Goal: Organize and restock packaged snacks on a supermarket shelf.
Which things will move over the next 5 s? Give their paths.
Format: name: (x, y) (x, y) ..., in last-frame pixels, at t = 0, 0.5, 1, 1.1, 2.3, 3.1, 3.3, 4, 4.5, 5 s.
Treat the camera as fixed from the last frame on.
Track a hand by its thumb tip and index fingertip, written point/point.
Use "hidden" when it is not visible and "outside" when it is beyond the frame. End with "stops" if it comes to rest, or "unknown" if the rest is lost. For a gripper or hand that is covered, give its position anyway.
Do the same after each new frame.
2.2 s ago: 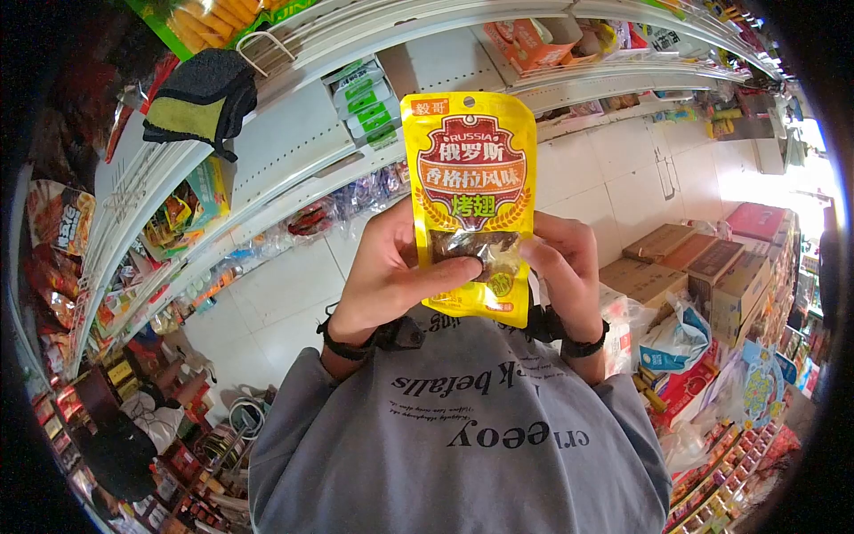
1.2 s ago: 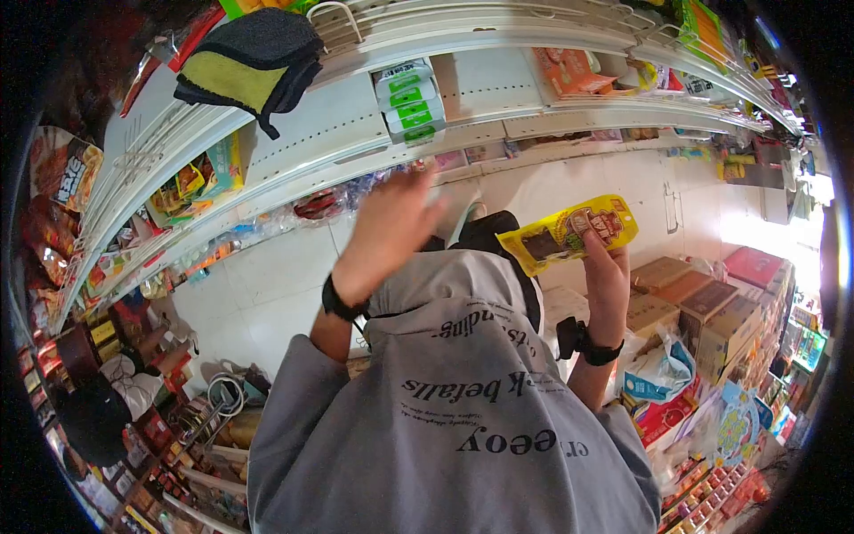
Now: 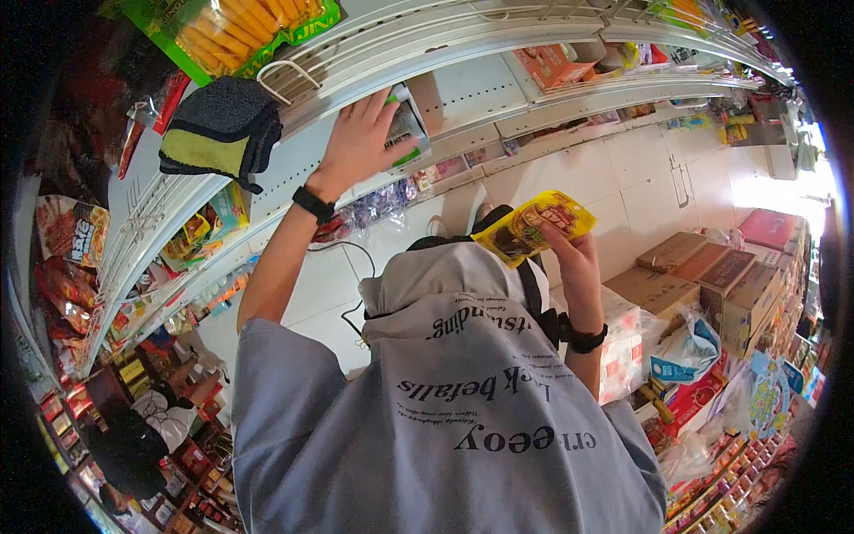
yellow chicken wing snack pouch: (536, 227) (533, 226) (453, 206) (414, 186) (443, 175) (336, 140) (352, 135) (384, 153) (474, 151) (437, 159)
bunch of green and white snack packets: (402, 120) (385, 119) (383, 122) (383, 124) (415, 106) hidden hidden (362, 144) (336, 162) (339, 172)
white and green cardboard display box: (411, 147) (411, 147) (411, 147) (411, 147) (440, 130) hidden hidden (373, 138) (417, 125) (409, 121)
left hand: (399, 133)/(393, 104) (381, 146)/(383, 107) (341, 104)/(370, 87) (359, 116)/(387, 95) (409, 113)/(408, 93) (352, 149)/(344, 136) (353, 156)/(336, 147) (361, 144)/(346, 135) (397, 146)/(390, 131) (411, 133)/(405, 112)
right hand: (547, 226)/(542, 209) (543, 227)/(540, 210) (454, 209)/(451, 197) (419, 195)/(419, 184) (460, 182)/(455, 179) (374, 142)/(380, 130) (371, 143)/(381, 133) (395, 149)/(385, 144) (477, 154)/(456, 146) (450, 159)/(439, 153)

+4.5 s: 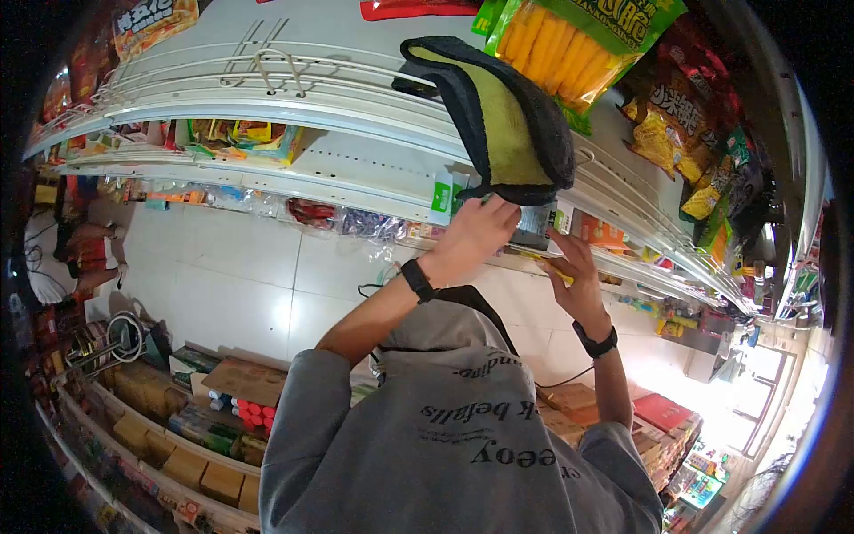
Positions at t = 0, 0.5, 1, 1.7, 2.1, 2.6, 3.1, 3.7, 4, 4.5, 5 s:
yellow chicken wing snack pouch: (552, 270) (526, 257) (512, 249) (500, 234) (507, 244) (520, 241) (520, 245) (552, 260) (550, 261) (546, 259) (535, 256)
bunch of green and white snack packets: (451, 196) (439, 203) (430, 204) (425, 194) (426, 198) (428, 196) (431, 202) (459, 203) (459, 199) (455, 194) (445, 187)
white and green cardboard display box: (536, 227) (532, 219) (512, 221) (503, 217) (498, 223) (502, 223) (506, 224) (553, 227) (549, 226) (544, 228) (529, 216)
left hand: (507, 226)/(511, 212) (520, 224)/(524, 205) (502, 211)/(517, 194) (503, 208)/(512, 190) (497, 218)/(498, 205) (497, 216)/(496, 206) (496, 226)/(498, 222) (542, 233)/(529, 219) (547, 235)/(547, 200) (544, 227)/(546, 190) (511, 198)/(524, 182)
right hand: (552, 273)/(544, 258) (535, 264)/(531, 254) (521, 256)/(521, 248) (522, 248)/(512, 234) (523, 254)/(511, 238) (519, 242)/(512, 205) (517, 249)/(510, 237) (551, 262)/(544, 252) (552, 265)/(544, 255) (550, 261)/(545, 250) (547, 264)/(537, 252)

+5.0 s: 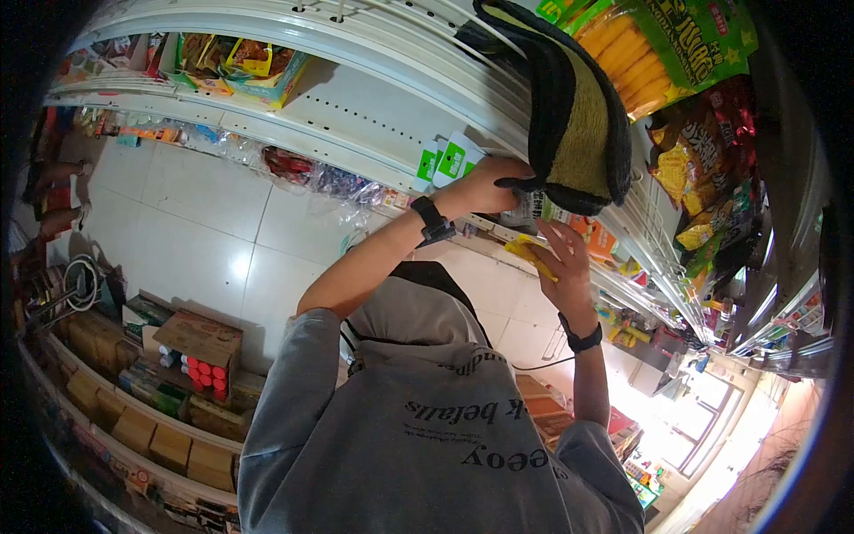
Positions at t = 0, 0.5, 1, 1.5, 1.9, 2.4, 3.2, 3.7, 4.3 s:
yellow chicken wing snack pouch: (531, 254) (519, 255) (511, 249) (507, 249) (500, 244) (506, 248) (514, 250) (515, 250) (520, 264)
bunch of green and white snack packets: (447, 163) (459, 181) (463, 195) (465, 200) (463, 192) (445, 186) (444, 178) (465, 172) (547, 211)
white and green cardboard display box: (532, 211) (525, 210) (529, 210) (538, 212) (534, 215) (527, 211) (521, 209) (529, 216) (550, 242)
left hand: (514, 188)/(532, 175) (507, 191)/(525, 175) (470, 183)/(493, 174) (442, 206)/(490, 177) (497, 200)/(491, 176) (438, 184)/(466, 162) (463, 194)/(411, 144) (483, 194)/(431, 142) (552, 222)/(553, 192)
right hand: (541, 263)/(535, 249) (532, 267)/(527, 252) (528, 260)/(518, 244) (524, 260)/(515, 246) (515, 256)/(513, 247) (518, 257)/(513, 245) (515, 251)/(513, 242) (524, 253)/(516, 244) (521, 267)/(524, 258)

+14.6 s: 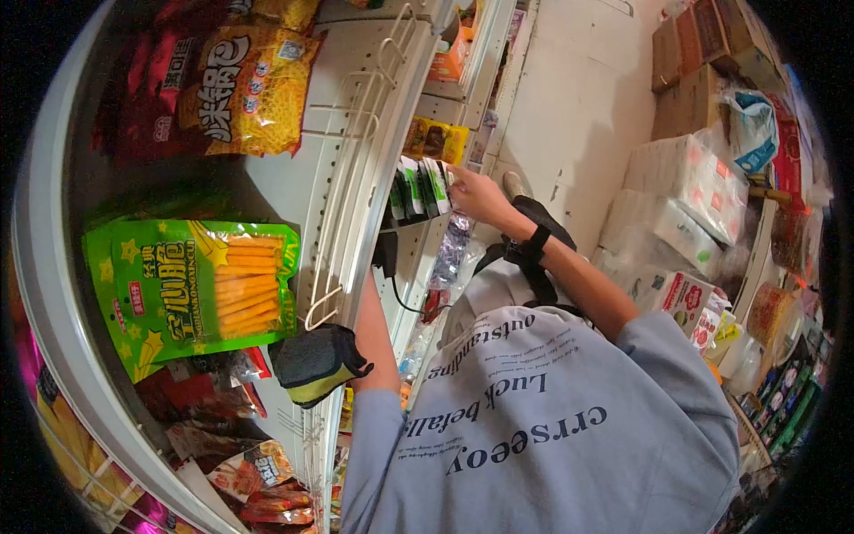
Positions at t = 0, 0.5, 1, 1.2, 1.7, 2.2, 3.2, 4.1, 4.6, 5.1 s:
yellow chicken wing snack pouch: (435, 140) (435, 140) (435, 140) (435, 140) (435, 140) (435, 140) (446, 115) (401, 189) (411, 180) (419, 181)
right hand: (453, 188)/(449, 170) (455, 188)/(452, 176) (453, 178)/(447, 163) (452, 178)/(448, 164) (445, 183)/(445, 163) (442, 182)/(437, 162) (464, 116)/(458, 116) (422, 162)/(405, 150) (422, 156)/(411, 150) (432, 155)/(415, 145)

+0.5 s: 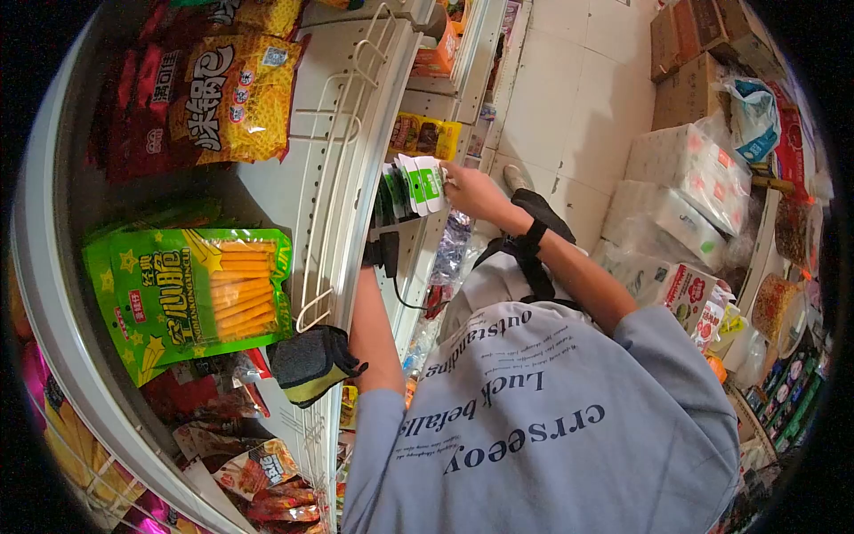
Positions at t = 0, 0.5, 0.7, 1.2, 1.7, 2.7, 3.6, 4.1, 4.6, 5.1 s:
yellow chicken wing snack pouch: (424, 136) (424, 136) (424, 136) (424, 136) (424, 136) (437, 111) (393, 187) (403, 179) (412, 179) (412, 179)
right hand: (449, 184)/(445, 173) (445, 175)/(440, 160) (444, 174)/(441, 161) (436, 181)/(436, 160) (434, 179)/(429, 159) (455, 112)/(450, 112) (413, 159)/(396, 148) (413, 154)/(403, 148) (424, 152)/(408, 143) (437, 167)/(416, 160)

